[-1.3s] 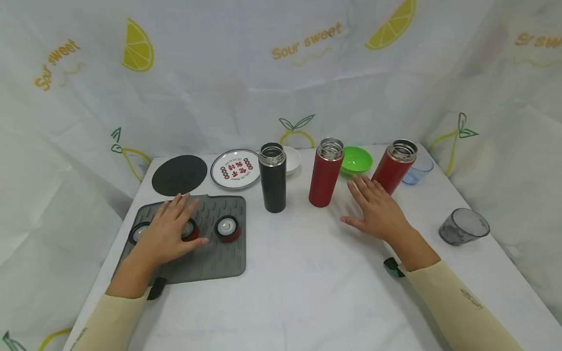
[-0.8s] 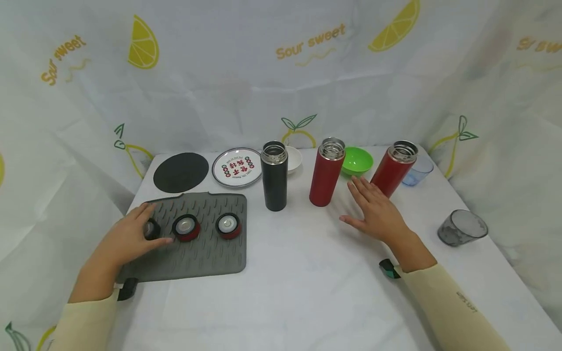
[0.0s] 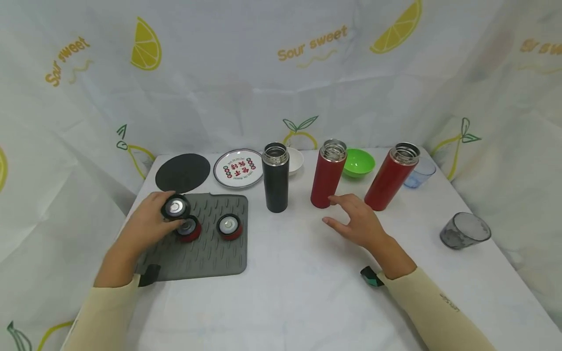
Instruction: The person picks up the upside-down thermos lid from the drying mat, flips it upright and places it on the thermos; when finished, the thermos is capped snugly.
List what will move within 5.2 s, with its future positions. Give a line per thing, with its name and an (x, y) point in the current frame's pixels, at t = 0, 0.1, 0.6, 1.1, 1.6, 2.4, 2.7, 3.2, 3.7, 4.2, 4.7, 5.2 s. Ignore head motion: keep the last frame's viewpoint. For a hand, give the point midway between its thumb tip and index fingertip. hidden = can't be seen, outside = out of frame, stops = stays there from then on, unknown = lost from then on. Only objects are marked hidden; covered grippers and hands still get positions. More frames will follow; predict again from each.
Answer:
black thermos lid: (176, 208) (198, 206) (287, 227) (292, 221) (275, 181) (274, 145) (275, 149) stops
left hand: (184, 210) (205, 207) (295, 228) (297, 216) (286, 181) (282, 143) (283, 146) (276, 150) (283, 147) (283, 147) (272, 152) (282, 145)
right hand: (333, 211) (325, 213) (299, 223) (300, 221) (299, 201) (285, 183) stops

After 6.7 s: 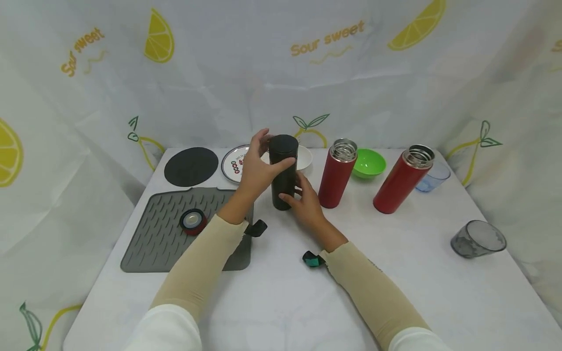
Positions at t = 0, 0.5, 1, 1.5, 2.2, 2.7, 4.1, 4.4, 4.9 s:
red thermos lid: (193, 221) (193, 221) (193, 221) (192, 221) (239, 203) (316, 201) (347, 144) stops
left hand: (287, 143) (295, 146) (285, 154) (203, 214) (249, 205) (321, 199) (354, 141) (353, 142) (340, 139)
right hand: (293, 180) (293, 181) (292, 180) (297, 187) (310, 200) (325, 200) (347, 166) stops

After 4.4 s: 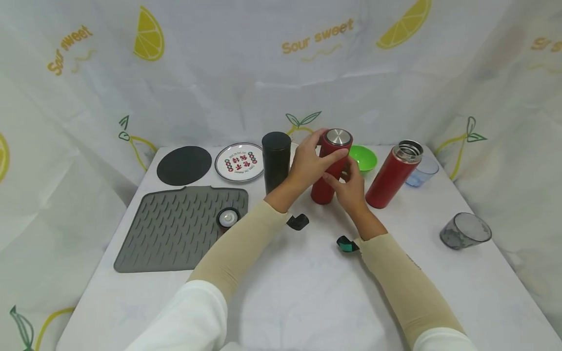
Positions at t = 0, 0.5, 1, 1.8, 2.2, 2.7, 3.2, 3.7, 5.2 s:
red thermos lid: (228, 219) (228, 219) (228, 219) (228, 219) (228, 219) (228, 219) (228, 219) (228, 219) (267, 208)
left hand: (345, 139) (331, 136) (342, 139) (342, 140) (353, 138) (340, 142) (342, 142) (340, 144) (277, 208)
right hand: (339, 161) (339, 161) (341, 163) (342, 164) (341, 165) (336, 170) (333, 171) (334, 171) (337, 197)

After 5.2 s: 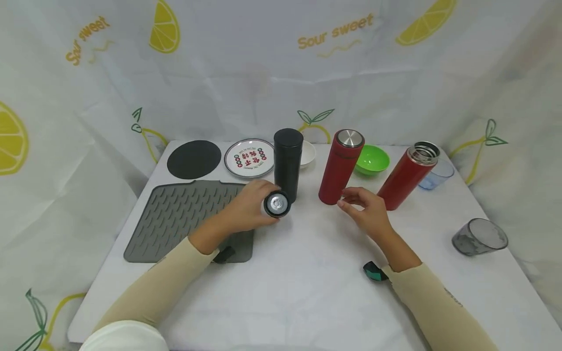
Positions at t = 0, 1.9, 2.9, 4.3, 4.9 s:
red thermos lid: (276, 205) (427, 157) (428, 147) (426, 146) (422, 146)
left hand: (285, 206) (436, 154) (437, 146) (427, 144) (433, 145)

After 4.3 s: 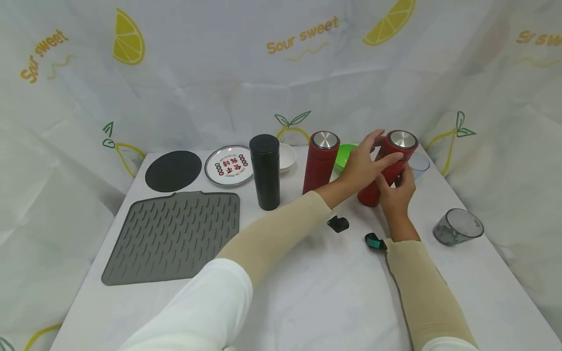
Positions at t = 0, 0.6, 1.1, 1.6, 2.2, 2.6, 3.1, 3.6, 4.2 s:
left hand: (401, 142) (407, 142) (412, 142) (405, 142) (411, 138) (413, 138) (408, 139) stops

